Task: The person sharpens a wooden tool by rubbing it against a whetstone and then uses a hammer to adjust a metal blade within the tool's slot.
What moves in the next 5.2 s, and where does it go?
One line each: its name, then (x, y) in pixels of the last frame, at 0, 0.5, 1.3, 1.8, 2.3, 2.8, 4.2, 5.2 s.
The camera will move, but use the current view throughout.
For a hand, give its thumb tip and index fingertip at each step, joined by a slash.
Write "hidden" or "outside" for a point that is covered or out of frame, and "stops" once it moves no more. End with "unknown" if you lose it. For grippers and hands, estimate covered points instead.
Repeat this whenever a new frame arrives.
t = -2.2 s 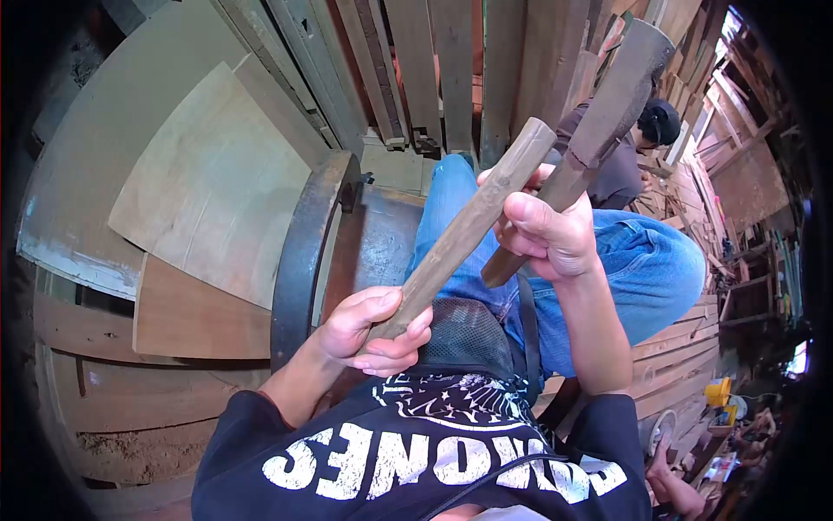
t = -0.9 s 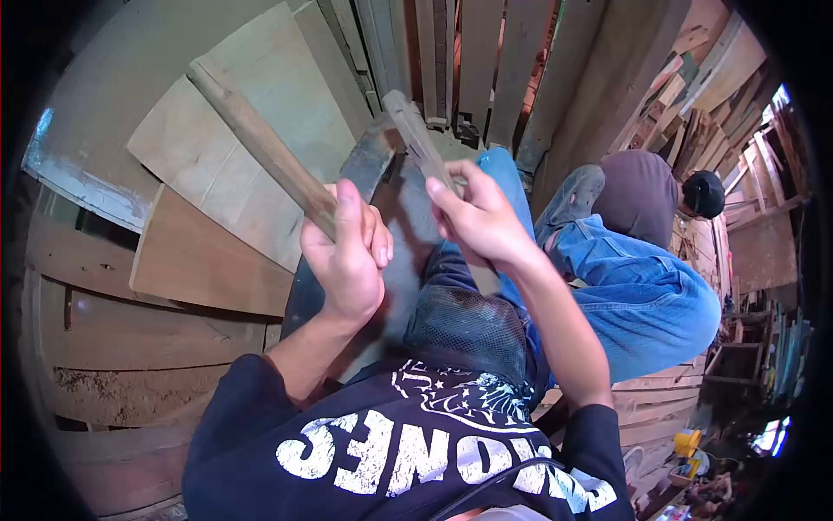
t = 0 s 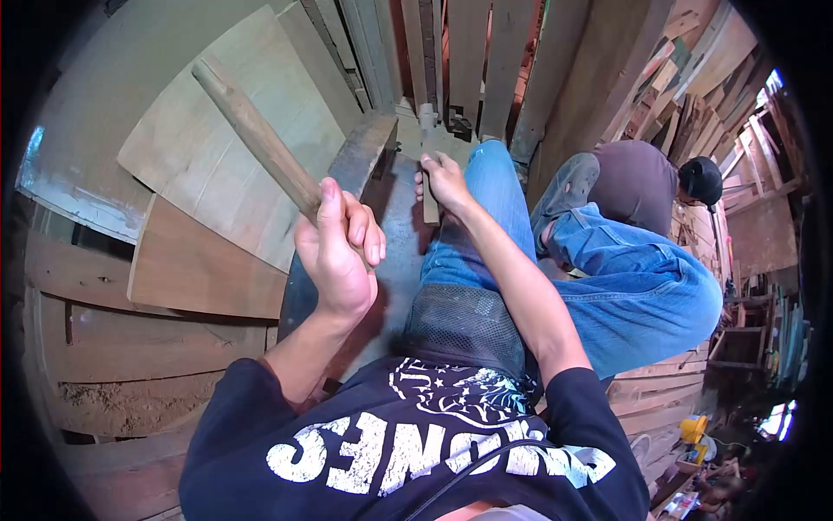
round wooden stick: (269, 148) (269, 146) (331, 142) (283, 144) (248, 155) (263, 142) (297, 128) (406, 138)
flat wooden sanding stick with sandpaper: (428, 159) (437, 159) (460, 162) (436, 194) (425, 214) (426, 213) (498, 142) (439, 123)
left hand: (319, 184)/(352, 208) (316, 183)/(351, 206) (386, 179)/(372, 214) (406, 201)/(350, 199) (345, 159)/(311, 180) (388, 180)/(331, 183) (352, 160)/(352, 205) (398, 184)/(382, 141)
right hand: (420, 155)/(418, 158) (425, 171)/(431, 186) (471, 156)/(449, 173) (471, 201)/(439, 240) (472, 234)/(445, 265) (473, 234)/(443, 263) (527, 143)/(459, 137) (454, 172)/(456, 118)

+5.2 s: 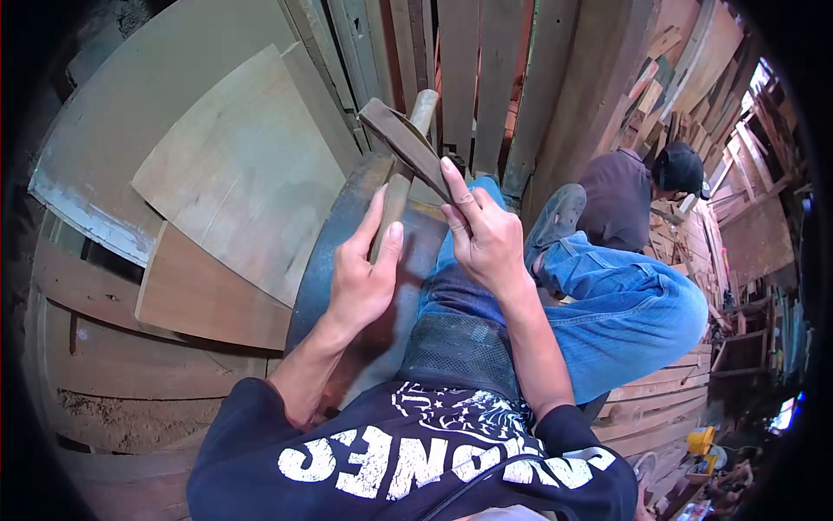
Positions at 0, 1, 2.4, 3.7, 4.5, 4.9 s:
round wooden stick: (401, 181) (405, 173) (427, 201) (424, 203) stops
flat wooden sanding stick with sandpaper: (429, 167) (463, 173) (456, 181) (458, 185) (474, 155) (461, 174)
left hand: (394, 222)/(380, 183) (398, 231)/(387, 196) (419, 245)/(409, 244) (413, 236)/(424, 253) (393, 228)/(410, 258) (387, 224)/(395, 257)
right hand: (444, 210)/(444, 163) (489, 197)/(451, 176) (473, 226)/(484, 185) (495, 213)/(491, 175) (505, 196)/(499, 149) (498, 207)/(495, 164)

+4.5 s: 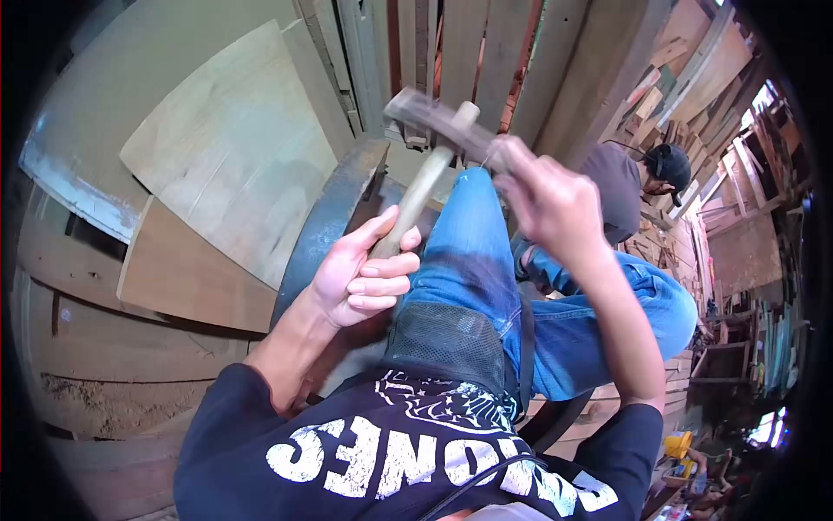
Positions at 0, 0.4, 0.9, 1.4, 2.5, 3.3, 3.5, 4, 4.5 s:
round wooden stick: (422, 189) (418, 184) (405, 183) (408, 225) (402, 224) (426, 215) (422, 227) stops
flat wooden sanding stick with sandpaper: (476, 141) (462, 158) (483, 125) (491, 147) (482, 144) (468, 194) (506, 156) (494, 164) (491, 159)
left hand: (388, 209)/(405, 241) (382, 205)/(390, 239) (374, 197)/(376, 246) (389, 201)/(421, 246) (407, 237)/(405, 257) (419, 279)/(413, 264) stops
right hand: (505, 184)/(503, 137) (498, 195)/(498, 151) (509, 167)/(509, 121) (507, 182)/(510, 140) (500, 187)/(507, 146) (500, 232)/(502, 189) (525, 197)/(533, 156) (514, 210)/(526, 173) (520, 200)/(519, 149)

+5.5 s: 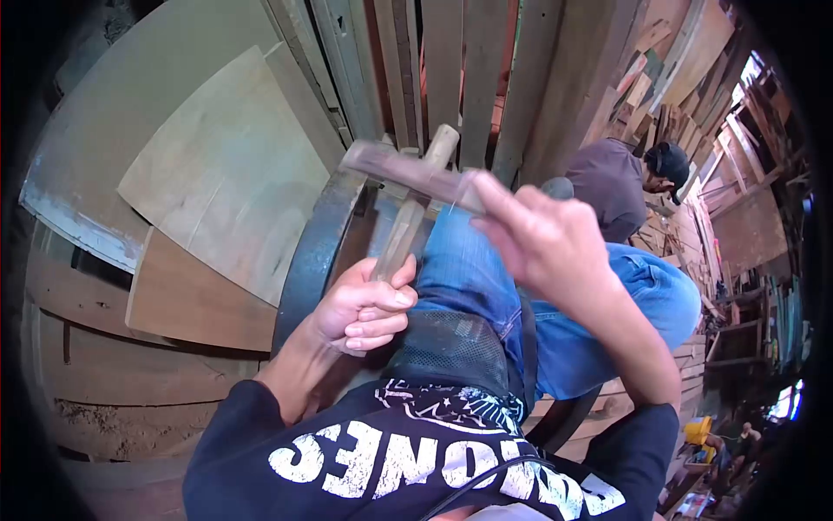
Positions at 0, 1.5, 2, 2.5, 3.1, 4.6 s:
flat wooden sanding stick with sandpaper: (445, 186) (541, 132) (480, 167) (482, 138) (451, 196) (459, 196)
left hand: (404, 298)/(391, 284) (403, 247)/(428, 263) (402, 247)/(431, 233) (399, 243)/(427, 228) (404, 242)/(432, 227) (407, 248)/(433, 236)
right hand: (485, 224)/(481, 183) (555, 172)/(558, 130) (516, 208)/(509, 155) (507, 193)/(498, 144) (497, 221)/(483, 176) (491, 229)/(483, 186)

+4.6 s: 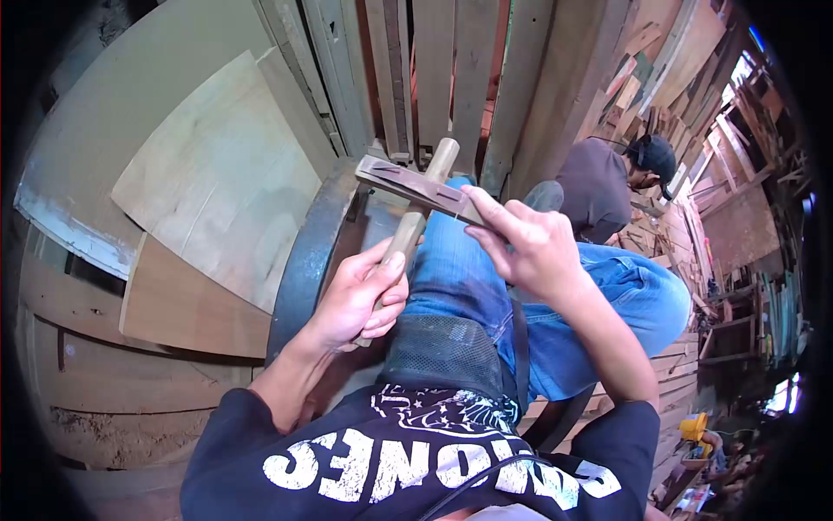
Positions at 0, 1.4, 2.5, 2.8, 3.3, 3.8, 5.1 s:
flat wooden sanding stick with sandpaper: (450, 201) (430, 241) (466, 179) (442, 229) (439, 237) (518, 141) (474, 177)
left hand: (399, 253)/(425, 241) (403, 258)/(406, 238) (412, 283)/(410, 245) (419, 277)/(416, 245) (418, 271)/(419, 241) (375, 240)/(408, 251) (414, 277)/(421, 256)
right hand: (482, 233)/(473, 191) (464, 269)/(449, 227) (491, 217)/(491, 180) (474, 264)/(468, 219) (476, 256)/(472, 218) (531, 190)/(538, 146) (496, 228)/(492, 186)

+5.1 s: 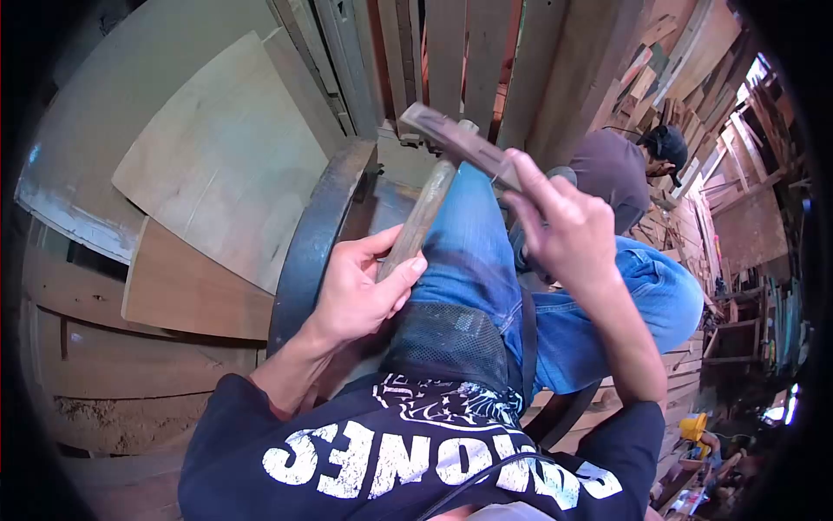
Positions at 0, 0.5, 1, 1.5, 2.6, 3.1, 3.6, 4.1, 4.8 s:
round wooden stick: (422, 215) (430, 222) (420, 219) (424, 227) (430, 197) (409, 212) (418, 204) (422, 209) (416, 218)
flat wooden sanding stick with sandpaper: (488, 158) (503, 156) (490, 145) (498, 153) (570, 109) (466, 200) (483, 147) (478, 147) (476, 147)
left hand: (422, 262)/(430, 239) (428, 267)/(433, 245) (419, 257)/(426, 232) (424, 269)/(428, 241) (420, 248)/(427, 229) (410, 242)/(417, 238) (416, 261)/(417, 235) stops
right hand: (510, 213)/(508, 168) (526, 198)/(529, 153) (516, 192)/(516, 139) (516, 194)/(521, 150) (585, 143)/(589, 105) (510, 232)/(491, 178) (506, 209)/(494, 157) (512, 189)/(504, 135) (502, 200)/(489, 147)

